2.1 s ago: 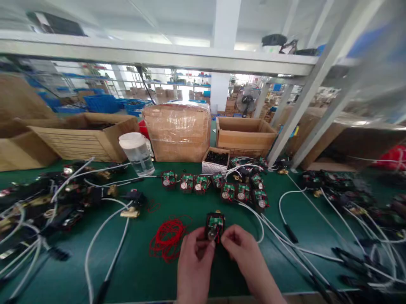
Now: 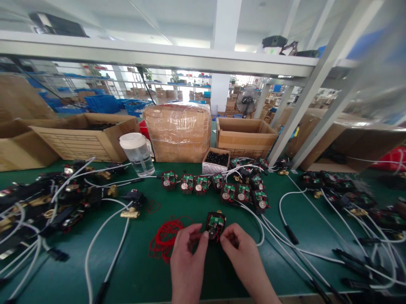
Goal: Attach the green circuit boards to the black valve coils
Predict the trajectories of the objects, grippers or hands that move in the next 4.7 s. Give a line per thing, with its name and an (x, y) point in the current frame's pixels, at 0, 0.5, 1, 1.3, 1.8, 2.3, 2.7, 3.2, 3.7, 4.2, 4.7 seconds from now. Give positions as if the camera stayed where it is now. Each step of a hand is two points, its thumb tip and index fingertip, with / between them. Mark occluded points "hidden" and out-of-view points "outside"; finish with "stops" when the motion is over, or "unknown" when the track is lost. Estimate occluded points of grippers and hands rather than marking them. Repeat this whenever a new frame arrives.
left hand: (207, 232)/(201, 228) (208, 225)/(207, 223) (203, 225)/(209, 227) (206, 226)/(209, 226) (204, 223)/(207, 229) (206, 217)/(209, 218) (204, 217)/(209, 219) (205, 223)/(207, 225) (209, 222)/(208, 210) (210, 233)/(211, 217) (209, 233)/(212, 217)
right hand: (223, 238)/(223, 243) (225, 227)/(226, 230) (217, 214)/(215, 216) (215, 214)/(214, 216) (214, 213)/(214, 217) (218, 213)/(215, 217) (218, 213)/(215, 217) (218, 213)/(215, 217) (228, 213)/(222, 213) (224, 222)/(217, 219) (222, 222)/(216, 219)

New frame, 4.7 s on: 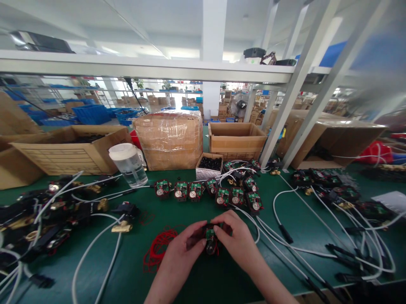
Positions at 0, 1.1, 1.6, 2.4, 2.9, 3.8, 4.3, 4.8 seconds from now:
left hand: (205, 240)/(207, 223) (206, 227)/(213, 228) (209, 230)/(212, 229) (203, 229)/(209, 228) (202, 231)/(209, 228) (200, 238)/(204, 228) (214, 268)/(226, 260) unknown
right hand: (217, 228)/(211, 226) (219, 228)/(213, 226) (220, 228)/(213, 226) (221, 229)/(213, 225) (223, 231)/(213, 224) (227, 243)/(215, 224) (233, 247)/(222, 233) (238, 257)/(228, 248)

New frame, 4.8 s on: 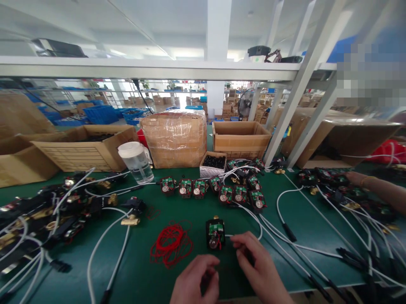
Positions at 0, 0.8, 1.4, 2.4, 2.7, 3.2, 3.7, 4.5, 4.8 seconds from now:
right hand: (240, 252)/(230, 243) outside/(227, 296) (230, 299)/(225, 302) (224, 229)/(221, 233) (223, 226)/(220, 230) (223, 223)/(218, 222) stops

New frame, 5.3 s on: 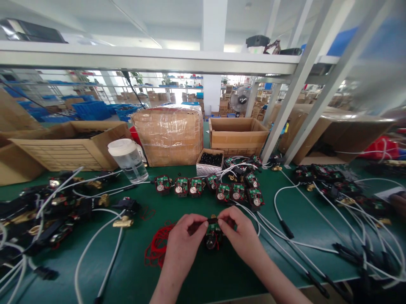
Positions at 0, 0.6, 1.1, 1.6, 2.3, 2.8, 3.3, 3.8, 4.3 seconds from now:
left hand: (207, 223)/(208, 224) (205, 224)/(207, 222) (200, 231)/(205, 221) (203, 233)/(205, 220) (200, 229)/(204, 220) (202, 232)/(205, 220) (202, 231)/(205, 220) (203, 241)/(204, 221) (204, 244)/(204, 227)
right hand: (222, 221)/(219, 223) (222, 224)/(218, 223) (226, 231)/(217, 222) (225, 229)/(218, 222) (226, 229)/(218, 222) (208, 222)/(208, 222) (208, 224)/(210, 224) (208, 225)/(209, 224) (230, 229)/(227, 228)

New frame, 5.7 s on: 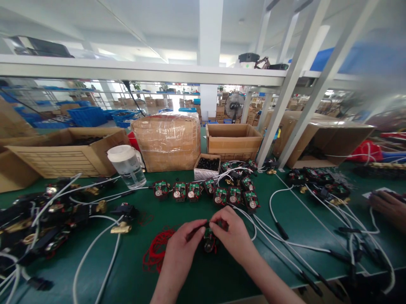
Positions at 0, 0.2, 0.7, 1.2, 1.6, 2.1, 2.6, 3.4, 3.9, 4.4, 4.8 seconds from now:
left hand: (203, 228)/(207, 222) (202, 230)/(207, 222) (201, 237)/(203, 221) (202, 240)/(202, 222) (202, 247)/(202, 223) (207, 250)/(201, 225) stops
right hand: (214, 224)/(212, 225) (218, 226)/(213, 225) (223, 233)/(213, 223) (226, 240)/(213, 224) (227, 246)/(214, 223) (224, 249)/(214, 223) (222, 253)/(214, 223) (227, 236)/(220, 214) (216, 162)/(215, 161) (204, 167)/(206, 163) (211, 171)/(209, 169)

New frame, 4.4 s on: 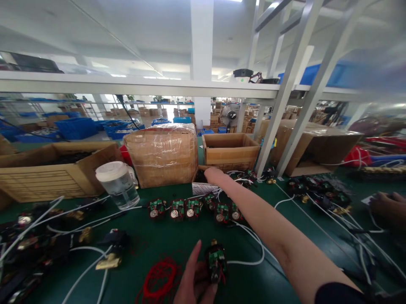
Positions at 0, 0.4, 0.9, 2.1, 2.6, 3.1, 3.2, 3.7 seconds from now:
small black plastic part: hidden (210, 182) (241, 258) (224, 267) hidden hidden hidden hidden
right hand: (202, 181)/(204, 176) (211, 187)/(209, 185) (244, 260)/(239, 252) (228, 273)/(225, 274) (229, 268)/(225, 273) (231, 267)/(227, 275) (231, 267)/(227, 275) (232, 273)/(226, 277)

